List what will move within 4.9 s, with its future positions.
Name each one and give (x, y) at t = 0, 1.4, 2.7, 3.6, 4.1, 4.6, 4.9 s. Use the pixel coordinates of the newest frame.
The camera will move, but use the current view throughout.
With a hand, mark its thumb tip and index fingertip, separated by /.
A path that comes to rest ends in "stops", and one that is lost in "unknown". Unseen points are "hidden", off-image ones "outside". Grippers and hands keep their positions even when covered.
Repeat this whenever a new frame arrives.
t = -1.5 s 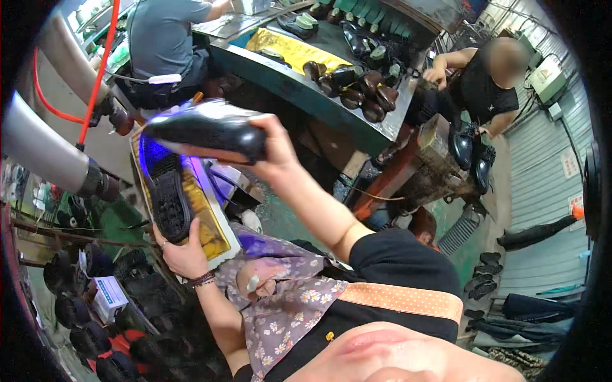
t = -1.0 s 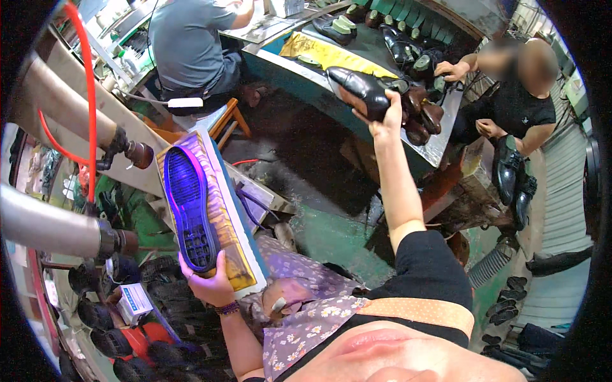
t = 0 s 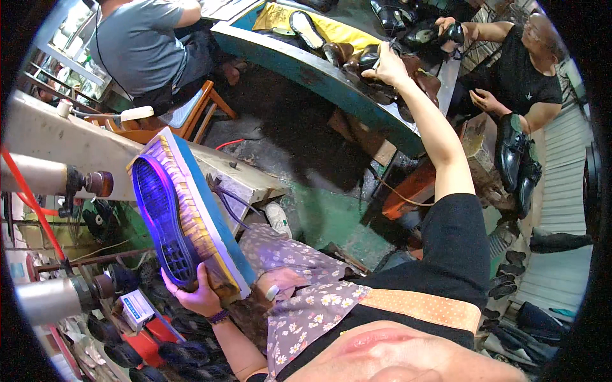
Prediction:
black leather shoe upper on a last: hidden hidden (358, 249) (241, 284) (236, 299) (289, 251) (283, 247)
black rubber sole: (164, 222) (165, 220) (200, 276) (200, 276) (200, 276) (194, 218) (186, 231)
silver marking pen: hidden hidden (428, 250) (292, 293) (280, 292) (339, 280) (339, 284)
left hand: (199, 264)/(162, 268) (199, 263)/(163, 268) (326, 256)/(303, 255) (205, 293)/(232, 262) (202, 309)/(223, 269) (167, 194)/(155, 190) (142, 215)/(143, 202)
right hand: (365, 73)/(381, 46) (347, 2)/(347, 8) (393, 250)/(386, 216) (278, 309)/(249, 273) (273, 320)/(243, 275) (324, 290)/(290, 257) (321, 288)/(290, 257)

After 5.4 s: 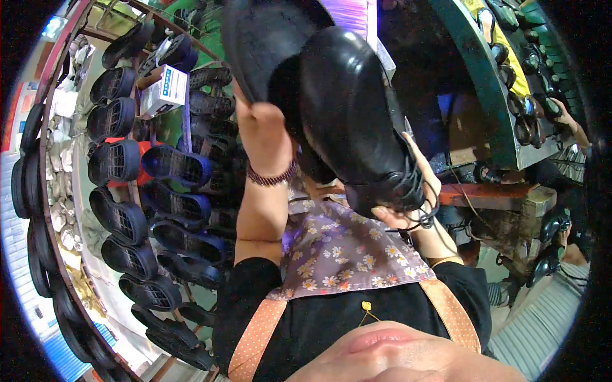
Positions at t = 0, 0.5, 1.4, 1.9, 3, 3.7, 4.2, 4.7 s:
black leather shoe upper on a last: (359, 119) (349, 142) (384, 196) (394, 173) (370, 189) (330, 27) (350, 29) (345, 15)
black rubber sole: (273, 62) (290, 103) (389, 141) (422, 140) (366, 166) (341, 56) (361, 54) (366, 39)
silver marking pen: (408, 129) (417, 143) (432, 171) hidden (446, 172) (414, 114) (377, 66) (412, 55)
left hand: (239, 92)/(245, 54) (302, 168)/(277, 104) (363, 209)/(350, 137) (310, 168)/(342, 161) (331, 227)/(302, 176) (291, 38)/(304, 51) (286, 65)/(269, 56) (256, 66)/(254, 66)
right hand: (372, 212)/(403, 133) (359, 213)/(391, 147) (391, 196)/(390, 113) (457, 148)/(449, 136) (426, 172)/(441, 139) outside (341, 75)/(377, 31) (408, 33)/(396, 25)

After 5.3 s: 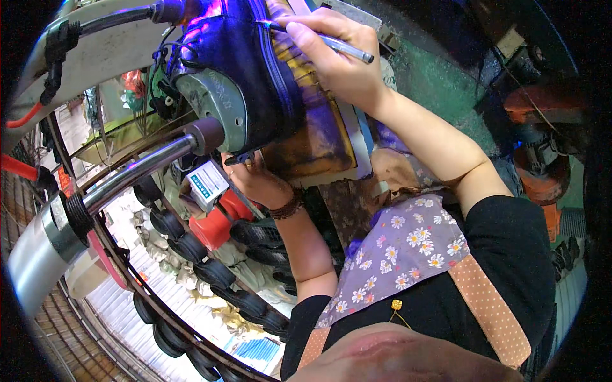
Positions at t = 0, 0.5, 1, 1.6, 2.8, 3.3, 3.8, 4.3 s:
black leather shoe upper on a last: (234, 72) (225, 79) (211, 85) (225, 111) (211, 93) (212, 96) (217, 90) (211, 87)
black rubber sole: (277, 72) (265, 72) (238, 93) (265, 111) (254, 87) (254, 89) (256, 72) (238, 92)
silver marking pen: (320, 40) (331, 87) (330, 60) (310, 39) (300, 57) (291, 62) (325, 89) (322, 45)
yellow padded swivel platform with clamps: (311, 100) (296, 97) (256, 109) (294, 117) (288, 113) (292, 117) (292, 103) (254, 108)
left hand: (237, 152)/(243, 155) (240, 158)/(252, 142) (307, 121)/(322, 75) (336, 162)/(244, 188) (243, 169)/(230, 149) (230, 179)/(238, 159) (274, 153)/(291, 126) (302, 152)/(309, 94)
right hand: (292, 33)/(284, 25) (306, 90)/(299, 80) (314, 48)/(300, 39) (273, 37)/(260, 30) (283, 59)/(274, 51) (277, 63)/(268, 52) (309, 91)/(297, 77) (295, 33)/(287, 22)

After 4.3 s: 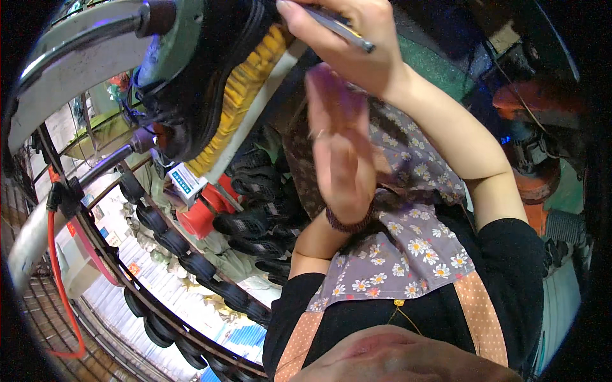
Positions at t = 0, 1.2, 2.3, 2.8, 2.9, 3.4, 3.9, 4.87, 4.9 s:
black leather shoe upper on a last: (196, 72) (248, 60) (182, 64) (179, 51) (163, 44) hidden hidden hidden hidden
black rubber sole: (228, 76) (314, 52) (229, 55) (228, 28) (211, 18) (163, 82) (163, 75) (158, 120) (158, 120)
silver marking pen: (330, 24) (421, 18) (172, 112) (167, 108) (181, 97) hidden hidden hidden hidden
yellow padded swivel platform with clamps: (247, 95) (334, 80) (240, 59) stops
left hand: (303, 147)/(311, 79) (288, 134)/(316, 96) (269, 128)/(219, 123) (252, 122)/(224, 114) (255, 123)/(227, 110) (257, 136)/(185, 148) (243, 142)/(177, 152) (442, 144)/(436, 123) (448, 148)/(451, 133)
right hand: (298, 9)/outside (366, 17)/(349, 10) (196, 140)/(169, 130) (191, 147)/(159, 123) (191, 143)/(161, 96) unknown

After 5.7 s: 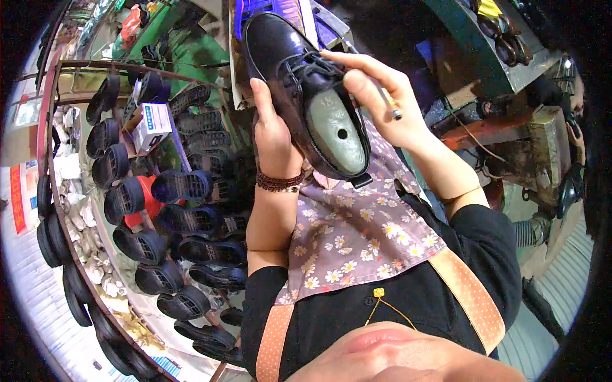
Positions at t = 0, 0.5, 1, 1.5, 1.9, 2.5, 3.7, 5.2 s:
black leather shoe upper on a last: (308, 95) (386, 69) (345, 38) outside outside outside (339, 34) (331, 141)
black rubber sole: (271, 11) (246, 25) (208, 104) (224, 216) (243, 292) hidden hidden hidden
black rubber sole: hidden hidden hidden hidden hidden hidden (209, 214) (276, 146)
silver marking pen: (384, 97) (339, 102) hidden hidden hidden hidden hidden hidden
left hand: (250, 84)/(299, 68) (232, 17)/(207, 15) (216, 125)/(196, 106) (253, 243)/(234, 228) (255, 298)/(243, 297) (230, 341)/(226, 334) (226, 246)/(214, 234) (273, 244)/(267, 134)
right hand: (337, 90)/(328, 58) (422, 87)/(364, 81) (393, 54)/(347, 44) (308, 7)/outside outside outside (363, 65)/(345, 39) (360, 197)/(365, 126)

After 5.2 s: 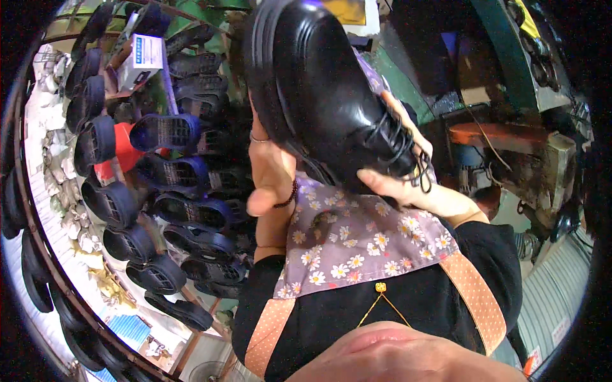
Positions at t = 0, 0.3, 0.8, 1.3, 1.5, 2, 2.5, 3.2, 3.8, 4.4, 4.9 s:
black leather shoe upper on a last: (339, 100) (363, 110) (381, 95) outside outside outside outside outside outside outside outside
black rubber sole: (271, 95) (302, 110) (322, 86) (334, 16) (314, 10) (320, 4) outside outside outside outside (283, 13)
silver marking pen: hidden (435, 141) (451, 129) (416, 67) (400, 45) (358, 2) (447, 2) outside (416, 15) (446, 2) outside
yellow padded swivel platform with clamps: (349, 14) (349, 14) (349, 14) (349, 14) (349, 14) (349, 14) (349, 14) (329, 30) (334, 1) outside (291, 50)
left hand: (249, 217)/(261, 79) (218, 203)/(268, 66) (252, 194)/(316, 45) outside outside (292, 8)/outside (259, 13)/(253, 9) (180, 41)/(221, 37) (250, 41)/(302, 35) (340, 53)/(306, 5) (175, 54)/(175, 42)
right hand: (364, 173)/(385, 92) (380, 146)/(359, 104) (405, 111)/(389, 74) outside unknown

